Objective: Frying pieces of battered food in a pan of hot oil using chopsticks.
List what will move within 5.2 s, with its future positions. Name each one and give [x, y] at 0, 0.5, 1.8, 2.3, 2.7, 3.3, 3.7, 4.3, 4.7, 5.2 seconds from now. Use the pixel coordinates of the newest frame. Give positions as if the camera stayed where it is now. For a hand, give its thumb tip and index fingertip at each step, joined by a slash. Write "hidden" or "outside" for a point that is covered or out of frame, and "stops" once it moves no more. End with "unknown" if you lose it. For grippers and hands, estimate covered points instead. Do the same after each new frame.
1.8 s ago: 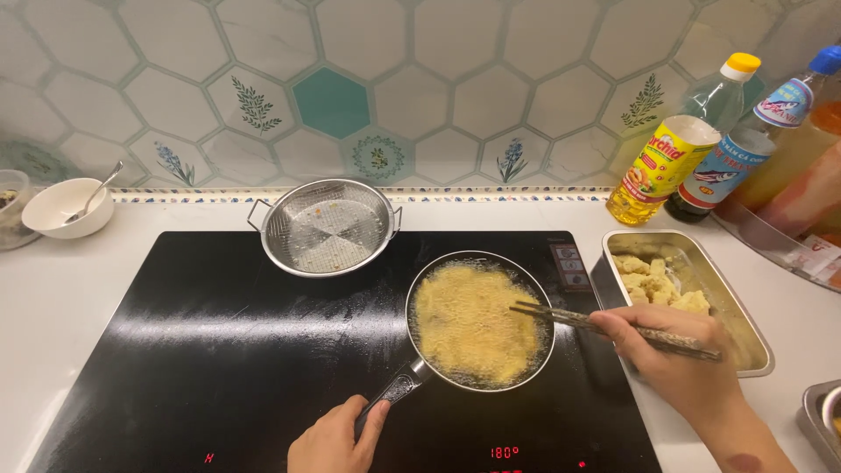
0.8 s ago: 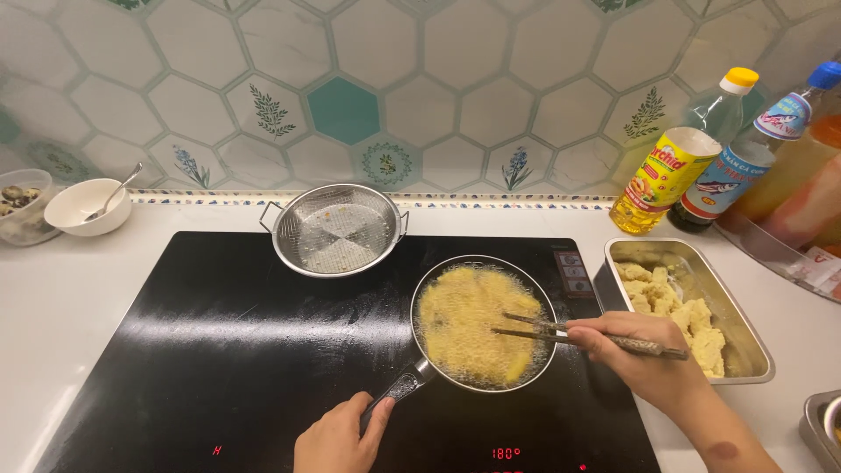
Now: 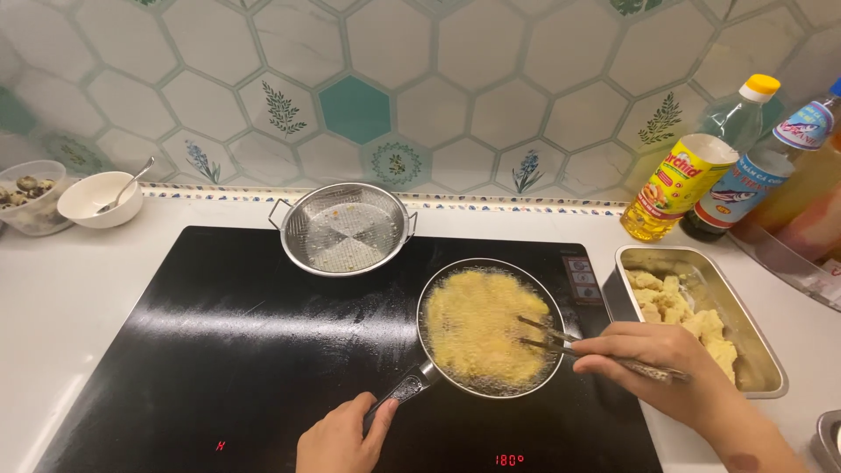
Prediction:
pair of long dark chopsticks: [603, 355] [646, 326] [631, 352] [639, 357] [623, 371] [606, 377] [590, 391] [615, 357] [590, 367] [591, 366]
right hand: [583, 369]/[573, 346] [701, 298]/[658, 318] [634, 340]/[627, 345] [651, 341]/[634, 348] [607, 365]/[605, 364] [598, 364]/[597, 371] [576, 399]/[575, 394] [640, 322]/[610, 348] [604, 342]/[582, 352] [589, 348]/[578, 359]

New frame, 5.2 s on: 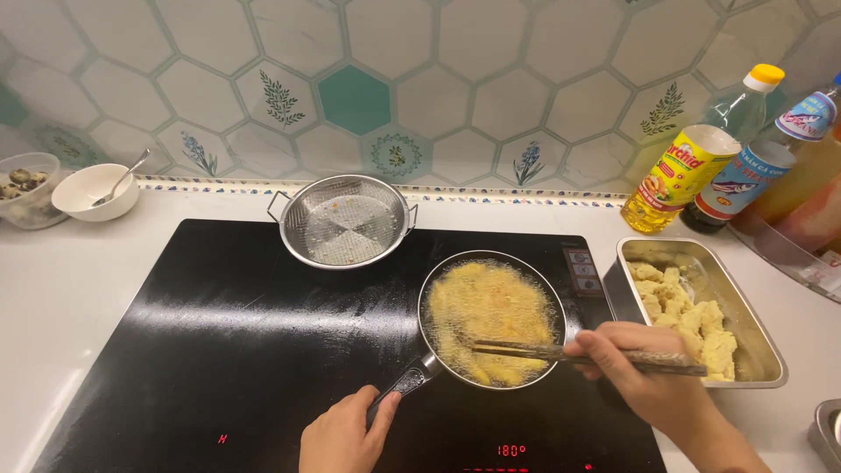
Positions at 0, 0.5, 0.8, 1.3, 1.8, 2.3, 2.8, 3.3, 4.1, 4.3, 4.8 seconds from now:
pair of long dark chopsticks: [589, 357] [542, 329] [546, 329] [564, 317] [544, 301] [520, 312] [551, 288] [559, 296] [599, 289] [602, 300] [621, 319]
right hand: [586, 339]/[575, 351] [547, 321]/[534, 323] [554, 315]/[537, 320] [572, 296]/[553, 307] [538, 299]/[535, 289] [504, 344]/[504, 318] [584, 265]/[549, 279] [553, 287]/[543, 290] [596, 275]/[581, 282] [608, 281]/[595, 289] [618, 301]/[612, 310]

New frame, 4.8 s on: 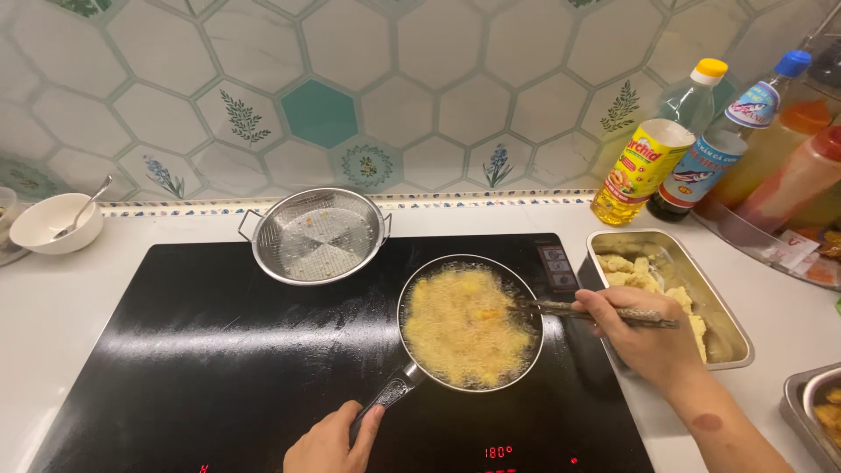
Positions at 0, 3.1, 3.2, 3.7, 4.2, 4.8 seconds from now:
pair of long dark chopsticks: [591, 314] [840, 353] [840, 347] [661, 355] [601, 360] [601, 341]
pale battered food piece: hidden [693, 330] [700, 318] [532, 334] [523, 336] hidden
right hand: [587, 297]/[583, 306] outside/[839, 348] outside/[822, 343] [694, 328]/[664, 342] [586, 336]/[591, 352] [593, 338]/[590, 328]

